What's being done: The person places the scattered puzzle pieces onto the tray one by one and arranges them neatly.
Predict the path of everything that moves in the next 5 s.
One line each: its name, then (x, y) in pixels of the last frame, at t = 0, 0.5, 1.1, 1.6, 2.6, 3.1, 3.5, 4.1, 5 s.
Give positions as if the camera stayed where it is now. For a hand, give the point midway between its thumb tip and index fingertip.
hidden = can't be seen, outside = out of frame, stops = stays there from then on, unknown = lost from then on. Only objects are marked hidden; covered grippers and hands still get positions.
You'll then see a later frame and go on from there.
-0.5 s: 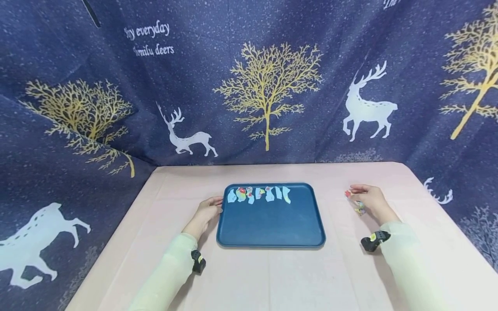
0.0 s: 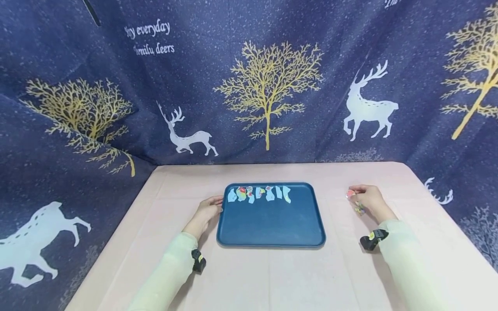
red and pink puzzle piece: (351, 194) (351, 193) (332, 186) (316, 184) (294, 193) stops
right hand: (350, 194) (351, 191) (335, 184) (319, 181) (296, 191) (295, 192) (296, 190) (320, 178) (362, 187)

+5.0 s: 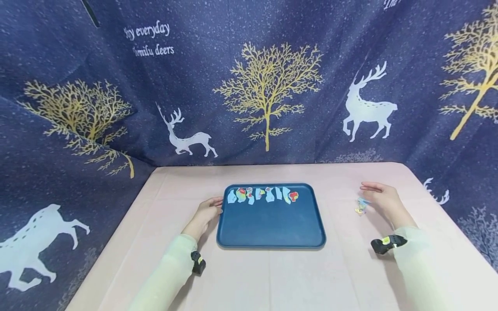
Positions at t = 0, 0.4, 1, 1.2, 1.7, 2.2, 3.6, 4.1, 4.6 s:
light blue and yellow puzzle piece: (361, 206) (361, 206) (361, 205) (361, 205) (361, 205) (358, 203) (329, 187) (311, 188) (300, 191)
right hand: (361, 188) (367, 197) (363, 202) (362, 203) (363, 205) (361, 203) (330, 184) (314, 184) (304, 186)

